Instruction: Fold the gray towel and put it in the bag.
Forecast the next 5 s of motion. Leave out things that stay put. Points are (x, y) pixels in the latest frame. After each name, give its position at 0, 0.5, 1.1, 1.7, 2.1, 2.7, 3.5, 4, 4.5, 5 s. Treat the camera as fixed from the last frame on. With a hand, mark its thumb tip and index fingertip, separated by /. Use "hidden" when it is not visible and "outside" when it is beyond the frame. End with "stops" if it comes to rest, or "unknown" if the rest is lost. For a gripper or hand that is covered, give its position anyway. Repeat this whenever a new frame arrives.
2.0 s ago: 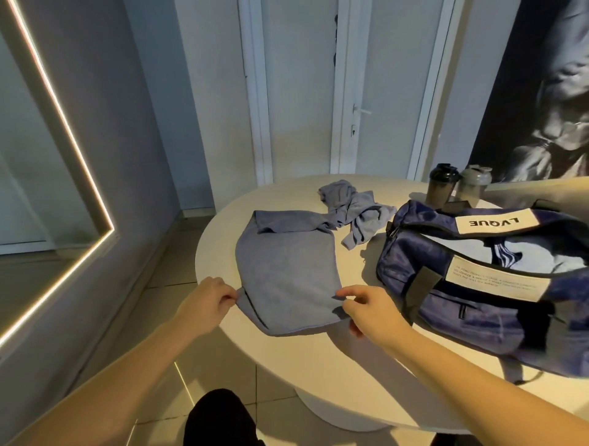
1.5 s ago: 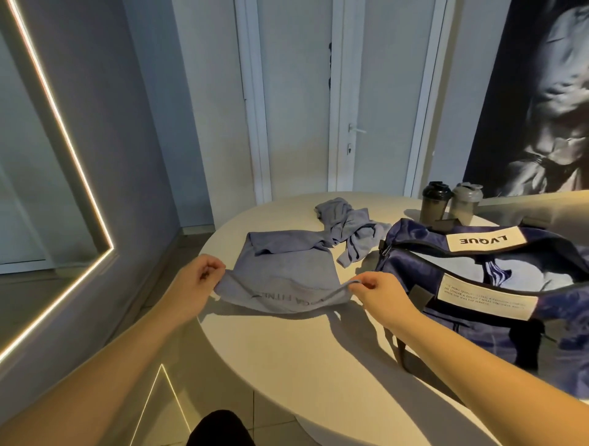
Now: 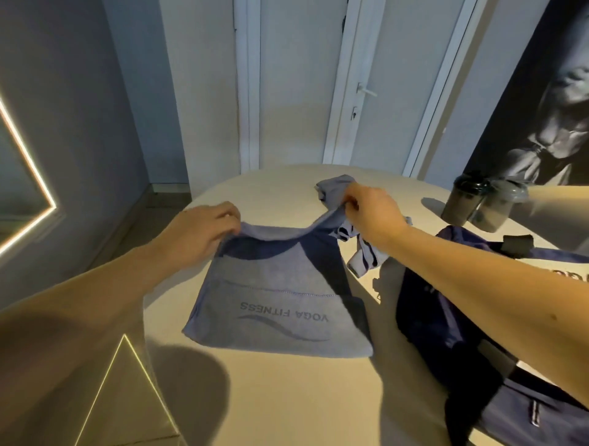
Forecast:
gray yoga fitness towel: (281, 290) (283, 291) (283, 291) (287, 252) (300, 227) (285, 223) (285, 354) (281, 292) stops
left hand: (227, 235)/(233, 233) (229, 283)/(230, 282) (226, 287)/(222, 289) (196, 190)/(187, 192) outside (178, 101)/(164, 95) (179, 398)/(178, 401) (208, 249)/(207, 260) (220, 249)/(213, 245) (258, 279)/(245, 257)
right hand: (351, 201)/(346, 201) (361, 293)/(368, 302) (354, 303)/(363, 299) (399, 201)/(406, 205) (528, 27)/(519, 31) (423, 114)/(419, 110) (407, 376)/(413, 373) (353, 249)/(357, 254) (337, 250)/(348, 245) (307, 271)/(312, 256)

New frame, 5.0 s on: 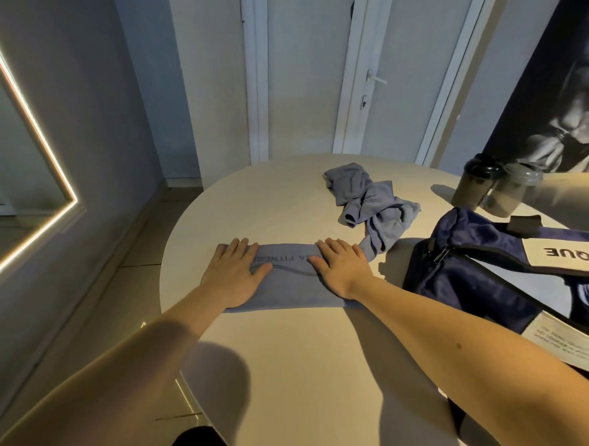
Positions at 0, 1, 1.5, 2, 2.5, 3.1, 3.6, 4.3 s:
gray yoga fitness towel: (289, 278) (310, 372) (323, 403) (312, 369) (291, 317) (288, 327) (290, 329) (335, 314)
left hand: (267, 262)/(254, 242) outside/(321, 431) outside (288, 364)/(285, 369) (256, 285)/(249, 297) (288, 309)/(277, 283) (282, 302)/(264, 286) (335, 302)/(315, 294)
right hand: (314, 255)/(319, 242) (371, 393)/(370, 353) outside/(392, 430) (369, 370)/(361, 368) (315, 278)/(322, 298) (294, 301)/(292, 288) (343, 315)/(346, 290) (362, 319)/(387, 293)

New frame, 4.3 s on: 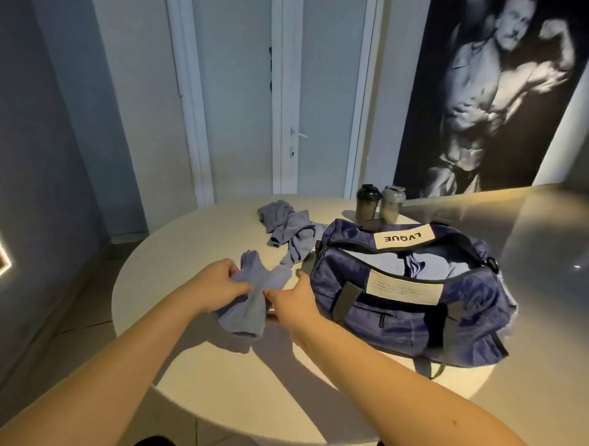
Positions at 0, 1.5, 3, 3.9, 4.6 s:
gray yoga fitness towel: (250, 294) (385, 246) (359, 250) hidden hidden
left hand: (250, 286)/(237, 285) (355, 206)/(354, 221) (353, 265)/(364, 244) (345, 242)/(343, 244) (331, 239)/(338, 228)
right hand: (264, 290)/(285, 276) (399, 253)/(401, 254) (383, 251)/(362, 242) (361, 233)/(350, 233) (354, 204)/(344, 205)

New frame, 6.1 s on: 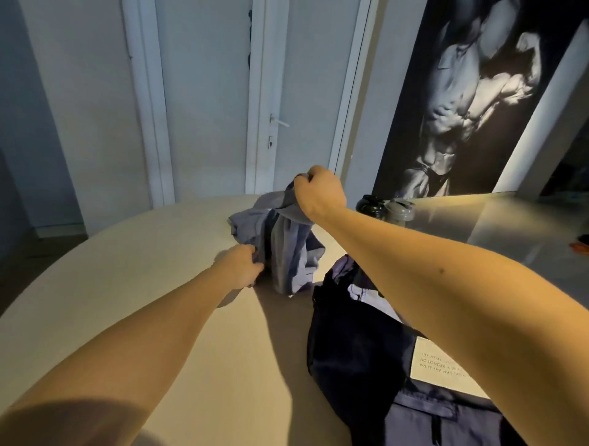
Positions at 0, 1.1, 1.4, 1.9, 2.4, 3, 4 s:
gray yoga fitness towel: (287, 239) (297, 342) (282, 338) (187, 421) outside outside outside
left hand: (261, 264)/(256, 264) (320, 168)/(305, 163) (264, 154)/(241, 165) (219, 219)/(184, 204) (209, 440)/(243, 393) outside outside
right hand: (302, 176)/(303, 185) (319, 201)/(320, 192) (317, 240)/(322, 230) (246, 248)/(242, 213) (240, 411)/(256, 417) outside outside

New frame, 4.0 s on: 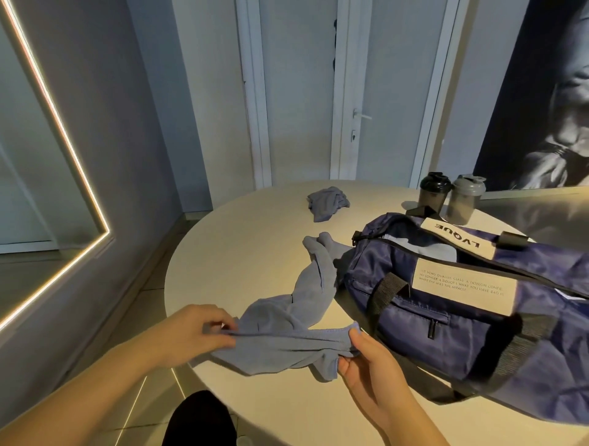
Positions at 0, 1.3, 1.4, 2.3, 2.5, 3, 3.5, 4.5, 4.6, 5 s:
gray yoga fitness towel: (293, 322) (192, 150) (188, 141) (276, 279) (282, 297) (283, 306) (266, 301) (274, 296) stops
left hand: (234, 339)/(236, 335) outside outside (241, 201)/(237, 206) (247, 227)/(241, 236) (226, 278)/(233, 277) (262, 382)/(250, 361) (241, 332)/(246, 323) (239, 335)/(242, 329) (217, 317)/(218, 331)
right hand: (349, 331)/(330, 331) outside outside (300, 181)/(298, 196) (305, 209)/(305, 224) (310, 266)/(312, 269) (313, 358)/(310, 360) (324, 364)/(314, 361) (326, 362)/(316, 359) (325, 362)/(316, 357)

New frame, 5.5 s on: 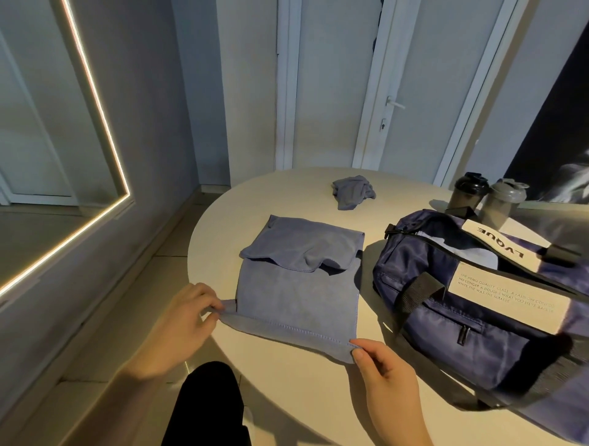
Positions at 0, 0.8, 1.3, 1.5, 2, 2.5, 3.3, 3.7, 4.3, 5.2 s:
gray yoga fitness towel: (299, 287) (288, 267) (289, 266) (290, 265) (291, 267) (292, 263) (291, 227) (274, 194) (273, 204) (269, 187)
left hand: (215, 316)/(223, 314) (249, 261)/(248, 266) (255, 257)/(253, 260) (255, 260)/(254, 262) (246, 258)/(247, 260) (257, 263)/(255, 267) (236, 179)/(235, 181) (215, 87)/(208, 78) (197, 121)/(204, 99) (203, 100)/(209, 111)
right hand: (354, 351)/(347, 343) (326, 268)/(323, 269) (335, 260)/(328, 261) (336, 260)/(329, 260) (336, 285)/(329, 282) (336, 255)/(332, 258) (363, 193)/(356, 200) (397, 94)/(386, 104) (384, 111)/(378, 107) (360, 126)/(354, 128)

